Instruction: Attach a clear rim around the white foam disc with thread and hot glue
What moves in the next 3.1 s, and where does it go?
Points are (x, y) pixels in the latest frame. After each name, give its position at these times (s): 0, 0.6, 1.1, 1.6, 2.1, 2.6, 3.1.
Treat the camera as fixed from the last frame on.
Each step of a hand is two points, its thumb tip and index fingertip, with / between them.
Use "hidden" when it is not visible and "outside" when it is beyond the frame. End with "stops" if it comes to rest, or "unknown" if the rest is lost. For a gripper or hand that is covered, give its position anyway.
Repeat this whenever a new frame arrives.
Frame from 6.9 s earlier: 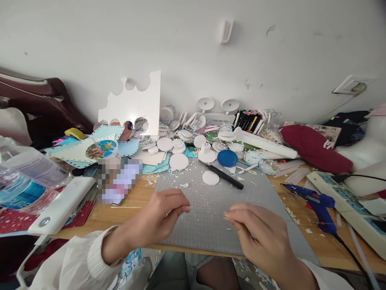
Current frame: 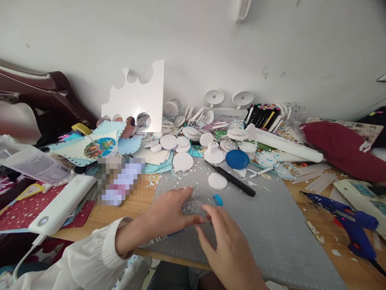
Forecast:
clear water bottle with blue label and cap: (181, 217) (183, 217) (182, 217) (180, 221) (186, 228) (180, 235) (182, 230)
left hand: (204, 219)/(191, 206) (207, 226)/(190, 207) (199, 217)/(191, 203) (199, 219)/(185, 208) (202, 204)/(197, 214) (190, 210)/(198, 219) (190, 208)/(197, 213)
right hand: (204, 224)/(203, 210) (209, 220)/(201, 209) (204, 218)/(200, 211) (214, 222)/(208, 227) (217, 214)/(218, 232) (205, 222)/(218, 250) (207, 233)/(219, 265)

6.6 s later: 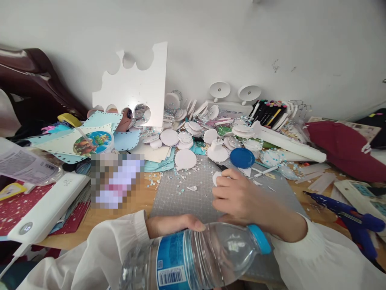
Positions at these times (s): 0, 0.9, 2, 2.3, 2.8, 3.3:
clear water bottle with blue label and cap: (187, 259) (186, 249) (182, 242) (186, 240) (187, 243) (187, 246)
thin clear rim strand: (215, 250) (218, 230) (206, 226) (208, 223) (209, 231) (209, 235)
left hand: (201, 227)/(204, 243) (201, 214)/(206, 230) (191, 206)/(196, 220) (193, 208)/(193, 220) (195, 213)/(195, 226) (196, 218)/(195, 232)
right hand: (209, 212)/(225, 210) (245, 250)/(220, 236) (233, 266)/(204, 201) (235, 258)/(206, 201) (242, 263)/(216, 205) (251, 275)/(217, 210)

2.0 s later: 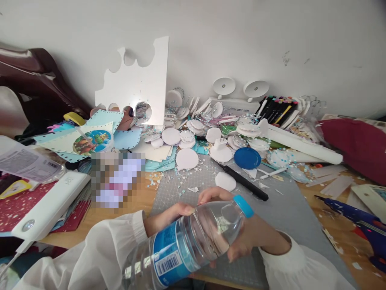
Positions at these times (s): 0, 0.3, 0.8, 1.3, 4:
clear water bottle with blue label and cap: (181, 248) (185, 245) (186, 249) (187, 252) (186, 242)
thin clear rim strand: (206, 232) (209, 229) (209, 238) (209, 242) (213, 229)
left hand: (191, 209)/(197, 225) (194, 212)/(193, 224) (195, 217)/(196, 230) (196, 223)/(196, 237) (200, 205)/(217, 233)
right hand: (235, 281)/(205, 205) (237, 272)/(207, 206) (245, 278)/(218, 210) outside/(219, 216) (242, 268)/(213, 204)

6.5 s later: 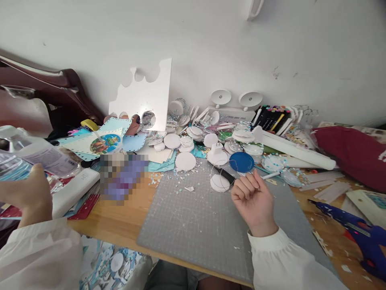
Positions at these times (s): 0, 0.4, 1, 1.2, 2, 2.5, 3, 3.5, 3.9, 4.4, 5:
thin clear rim strand: (225, 173) (228, 178) (236, 180) (242, 196) (271, 190) (231, 181) (225, 187) (217, 195) (216, 195) (217, 199) (213, 191)
white foam disc: (220, 183) (220, 183) (220, 183) (220, 183) (219, 183) (200, 186) (196, 191) (204, 196) (204, 196) (202, 203) (199, 197)
right hand: (253, 171)/(259, 190) (255, 172)/(261, 193) (226, 199)/(248, 171) (225, 205)/(256, 171) (276, 189)/(264, 171) (240, 179)/(222, 164) (233, 208)/(226, 168) (204, 213)/(228, 173) (204, 212)/(232, 172) (201, 220)/(227, 178) (202, 214)/(234, 169)

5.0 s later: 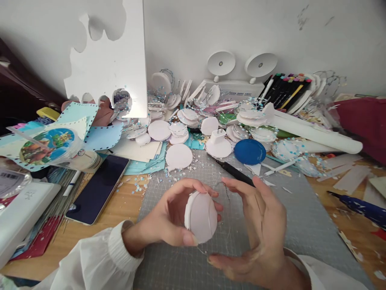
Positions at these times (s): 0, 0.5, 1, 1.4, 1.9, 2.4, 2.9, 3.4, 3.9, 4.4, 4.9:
thin clear rim strand: (226, 222) (237, 235) (238, 237) (236, 236) (259, 224) (259, 206) (244, 211) (229, 218) (226, 216) (223, 216) (226, 233)
white foam disc: (201, 217) (203, 228) (204, 226) (206, 214) (205, 216) (204, 223) (204, 218) (205, 219) (204, 216) (195, 203) (200, 222)
left hand: (195, 254)/(204, 193) outside/(209, 204) outside/(208, 195) (201, 281)/(207, 187) (196, 280)/(207, 190) (188, 280)/(213, 196) (197, 274)/(211, 192) (202, 279)/(211, 195) (205, 253)/(211, 195) (186, 216)/(202, 179) (187, 231)/(214, 202)
right hand: (208, 253)/(258, 180) (209, 263)/(255, 187) (208, 263)/(249, 194) (217, 252)/(250, 187) (303, 284)/(247, 187) (289, 209)/(232, 186) (262, 242)/(225, 185) (212, 257)/(221, 183) (205, 244)/(222, 182) (222, 207)/(223, 224) (223, 221)/(219, 217)

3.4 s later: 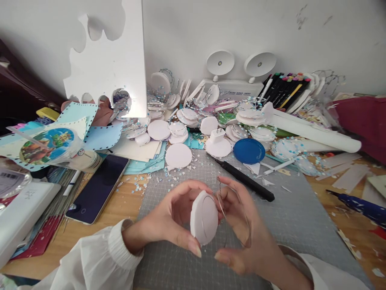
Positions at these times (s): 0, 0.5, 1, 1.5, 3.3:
thin clear rim strand: (228, 216) (224, 214) (222, 214) (224, 231) (236, 207)
white foam disc: (204, 217) (203, 214) (194, 202) (199, 220) (185, 237)
left hand: (201, 276)/(210, 193) (204, 250)/(210, 193) (185, 214)/(201, 178) (186, 229)/(213, 200) (162, 235)/(204, 203)
right hand: (211, 255)/(220, 182) (204, 243)/(221, 181) (221, 206)/(222, 222) (222, 219)/(218, 215) unknown

